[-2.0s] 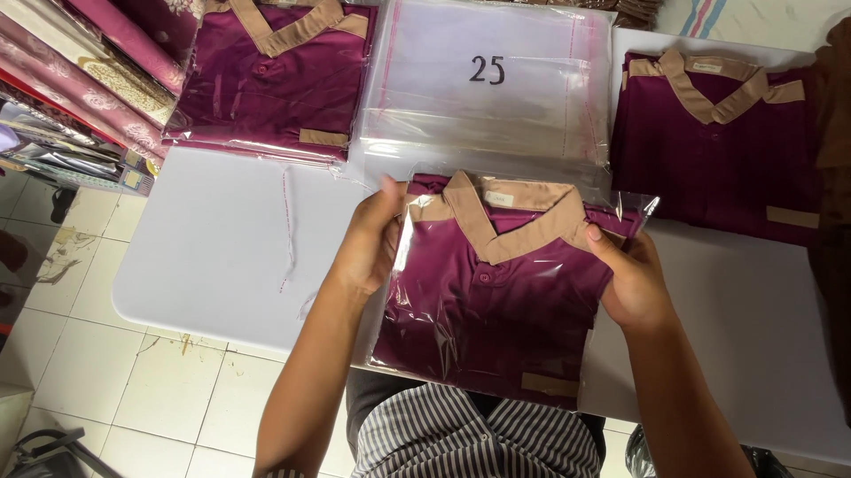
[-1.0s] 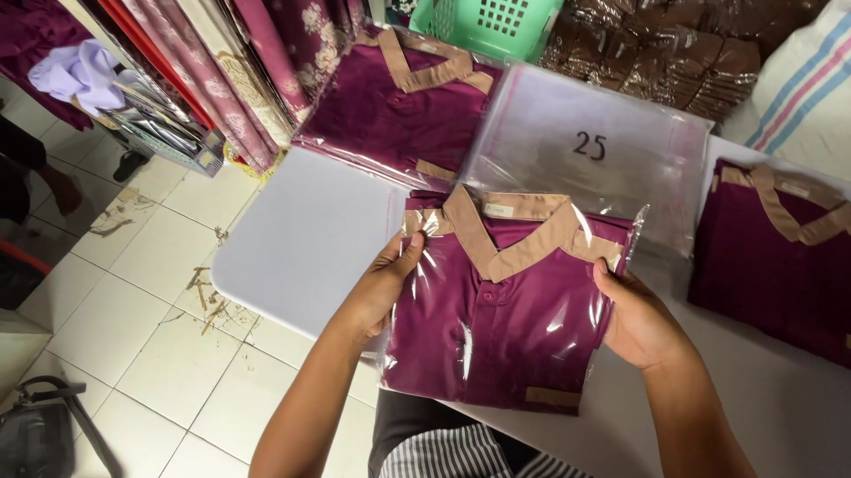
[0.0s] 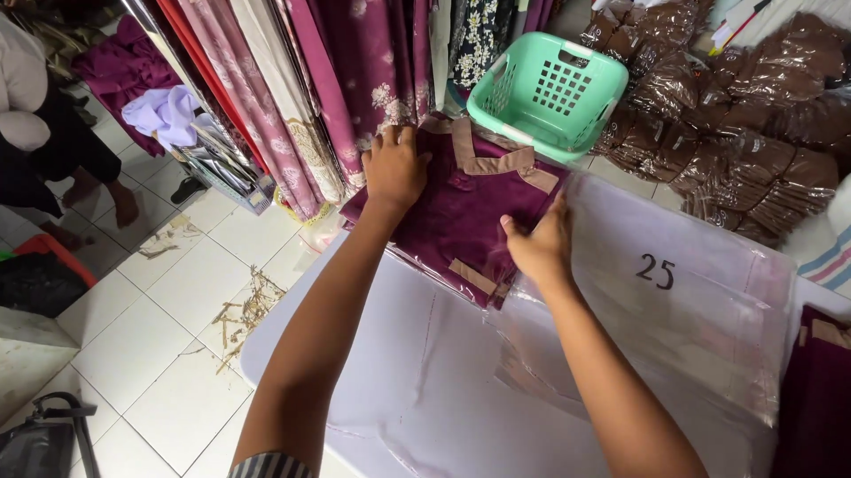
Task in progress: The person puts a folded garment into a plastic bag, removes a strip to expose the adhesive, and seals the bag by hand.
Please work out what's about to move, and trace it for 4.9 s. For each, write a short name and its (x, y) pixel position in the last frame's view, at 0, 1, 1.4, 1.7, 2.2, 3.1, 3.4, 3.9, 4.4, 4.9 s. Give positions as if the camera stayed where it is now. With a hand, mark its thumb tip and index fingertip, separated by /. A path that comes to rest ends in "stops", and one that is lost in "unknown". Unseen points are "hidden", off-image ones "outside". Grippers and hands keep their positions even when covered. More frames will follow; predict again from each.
clear plastic bag: (612, 405) (618, 395) (654, 467) (642, 448) (636, 446) outside outside (738, 448) (708, 422) (713, 425)
left hand: (428, 158)/(411, 135) (522, 260)/(515, 243) (593, 319)/(586, 321) (574, 412)/(576, 391) (560, 413)/(564, 396) outside outside (735, 459)/(738, 453) (720, 462)/(727, 462) (708, 449)/(708, 451)
right hand: (504, 219)/(558, 191) (495, 356)/(496, 355) (425, 452)/(442, 409) (659, 450)/(663, 441) outside outside outside (729, 446)/(736, 433) (719, 440)/(722, 424) (701, 439)/(711, 448)

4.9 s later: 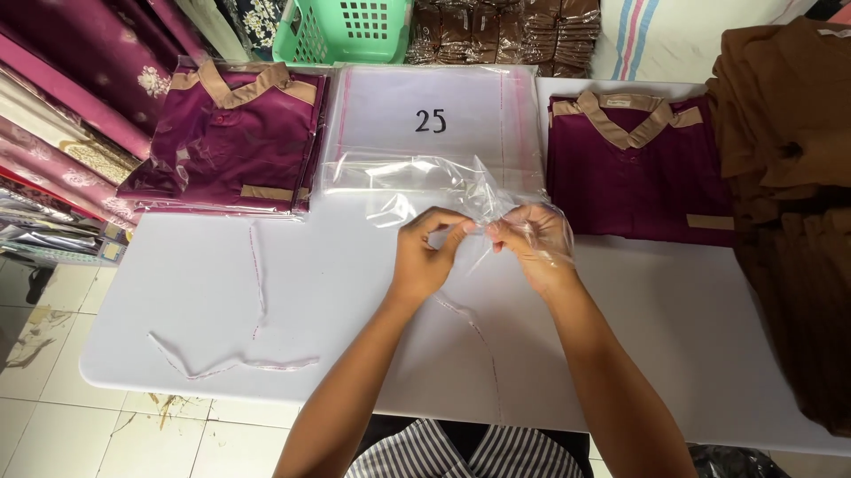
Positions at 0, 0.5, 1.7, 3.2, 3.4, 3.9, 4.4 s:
clear plastic bag: (459, 202) (450, 217) (432, 199) (474, 177) (469, 192) (441, 151) (448, 156)
left hand: (475, 224)/(472, 225) (470, 246)/(447, 194) (470, 229)/(475, 213) (446, 213)/(440, 195) (455, 205)/(440, 157) (424, 173)/(350, 125) (376, 113)/(381, 85)
right hand: (489, 226)/(501, 229) (514, 214)/(507, 210) (500, 230)/(473, 234) (487, 234)/(479, 234) (491, 233)/(484, 235) (494, 228)/(489, 243) (492, 239)/(491, 253)

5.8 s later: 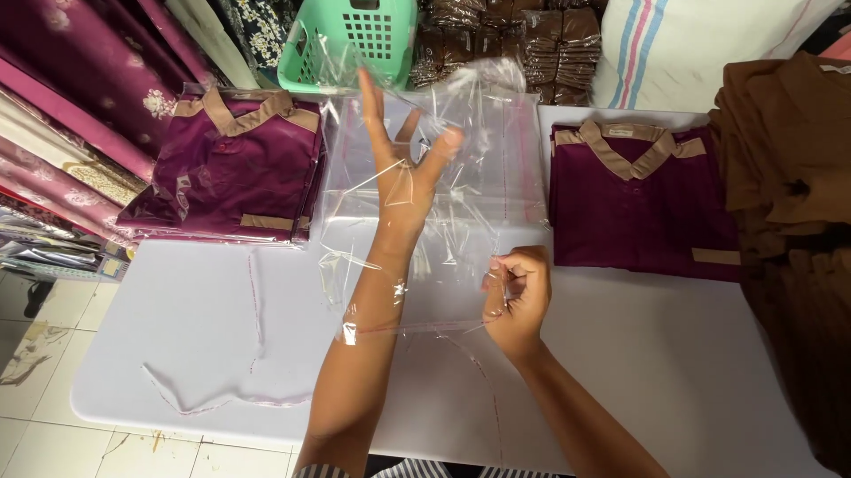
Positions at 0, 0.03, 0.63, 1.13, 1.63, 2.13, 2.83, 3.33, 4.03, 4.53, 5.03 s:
clear plastic bag: (425, 199) (426, 200) (420, 215) (403, 253) (403, 278) (367, 291) stops
folded maroon shirt with tan collar: (638, 199) (638, 199) (638, 199) (638, 199) (638, 199) (638, 199) (653, 199) (643, 200) (578, 319) (536, 332) (536, 320)
left hand: (452, 136)/(361, 80) (447, 131)/(371, 81) (415, 137)/(323, 116) (430, 248)/(364, 193) (445, 326)/(429, 278) (602, 422)/(573, 441) (592, 217)/(546, 220) (598, 215)/(561, 207) (498, 330)/(500, 277) (482, 319)/(464, 279) (490, 303)/(499, 251)
right hand: (502, 269)/(502, 265) (503, 270)/(502, 265) (510, 263)/(516, 264) (496, 265)/(504, 269) (474, 271)/(478, 252) (663, 286)/(658, 287) (732, 222)/(701, 223) (693, 263)/(695, 240) (687, 371)/(652, 345) (586, 350)/(605, 295) (567, 328)/(572, 255)

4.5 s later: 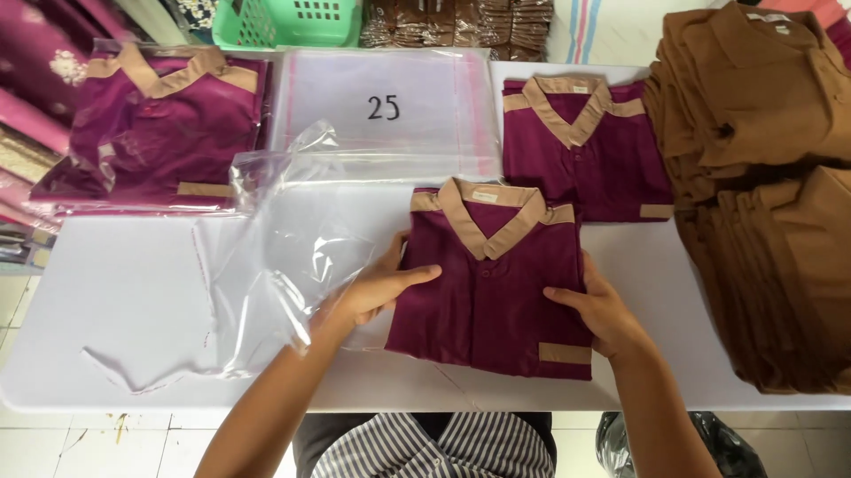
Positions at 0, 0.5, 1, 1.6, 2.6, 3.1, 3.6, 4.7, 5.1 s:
clear plastic bag: (293, 252) (293, 252) (293, 252) (293, 252) (313, 244) (363, 98) (392, 115) (416, 100) (404, 107)
folded maroon shirt with tan collar: (492, 281) (491, 269) (474, 256) (459, 256) (492, 223) (527, 213) (561, 228) (477, 223) (467, 232)
left hand: (440, 273)/(421, 237) (446, 256)/(454, 206) (474, 293)/(473, 245) (461, 214)/(444, 200) (311, 282)/(336, 251) (311, 178)/(331, 115) (342, 161)/(356, 120) (427, 177)/(438, 162) (439, 166)/(440, 151)
right hand: (539, 295)/(556, 244) (521, 275)/(524, 205) (468, 251)/(483, 198) (474, 269)/(482, 192) (498, 220)/(500, 191) (532, 218)/(538, 185) (600, 252)/(631, 269) (516, 245)/(489, 192) (492, 247)/(451, 199)

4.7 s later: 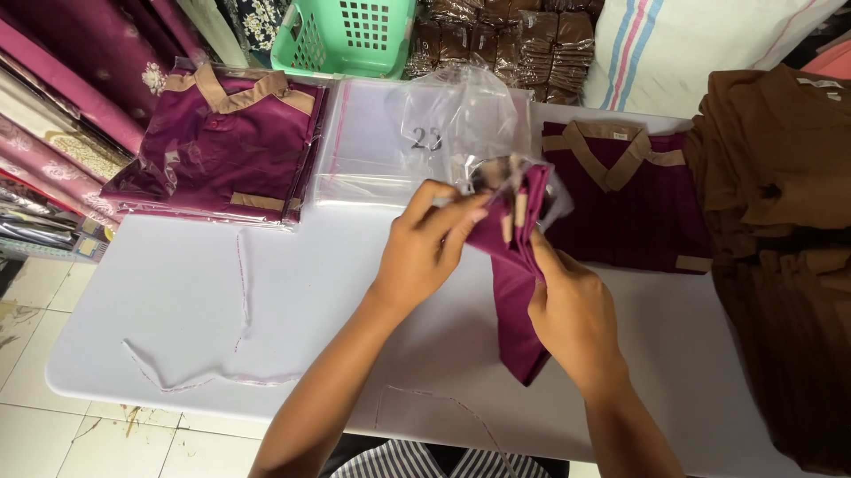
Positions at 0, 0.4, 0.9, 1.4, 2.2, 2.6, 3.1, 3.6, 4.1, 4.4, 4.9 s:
clear plastic bag: (472, 139) (459, 146) (499, 188) (470, 190) (474, 223) (467, 225) (453, 255) (466, 266) (477, 261) (492, 255) (485, 259)
folded maroon shirt with tan collar: (516, 259) (504, 266) (489, 246) (480, 234) (467, 222) (467, 219) (445, 243) (468, 268) (467, 265) (468, 249) (460, 253)
left hand: (473, 211)/(485, 197) (486, 202)/(490, 188) (490, 278)/(506, 252) (444, 297)/(458, 294) (432, 323)/(441, 332) (420, 330)/(416, 315) (391, 254)/(440, 268) (390, 186)/(405, 187) (389, 182)/(437, 196) (434, 216)/(440, 208) (449, 235)/(408, 195)
right hand: (551, 284)/(528, 229) (526, 283)/(489, 232) (509, 266)/(498, 225) (495, 245)/(498, 201) (490, 233)/(481, 180) (493, 223)/(483, 178) (469, 246)/(458, 212) (492, 293)/(481, 233) (488, 288)/(480, 231) (480, 263)/(488, 205) (473, 255)/(476, 205)

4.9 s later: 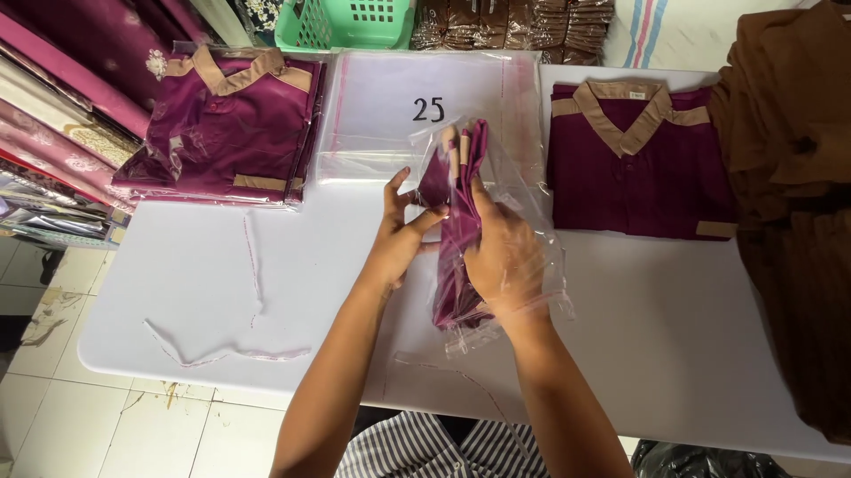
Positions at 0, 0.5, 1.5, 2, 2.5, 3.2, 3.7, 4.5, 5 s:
clear plastic bag: (489, 232) (483, 229) (456, 249) (459, 252) (462, 256) (454, 253) (469, 247) stops
folded maroon shirt with tan collar: (461, 226) (457, 227) (452, 253) (455, 255) (462, 258) (458, 256) (469, 251) stops
left hand: (449, 207)/(407, 169) (411, 183)/(413, 197) (401, 194)/(383, 186) (390, 179)/(371, 175) (370, 179)/(375, 180) (368, 183)/(367, 181) (412, 253)/(367, 239) (406, 291)/(385, 269) (407, 270)/(377, 255)
right hand: (475, 228)/(476, 175) (482, 244)/(476, 181) (501, 234)/(479, 188) (483, 246)/(461, 213) (441, 230)/(469, 178) (441, 290)/(462, 231) (540, 250)/(549, 237) (559, 281)/(560, 264) (547, 261)/(550, 251)

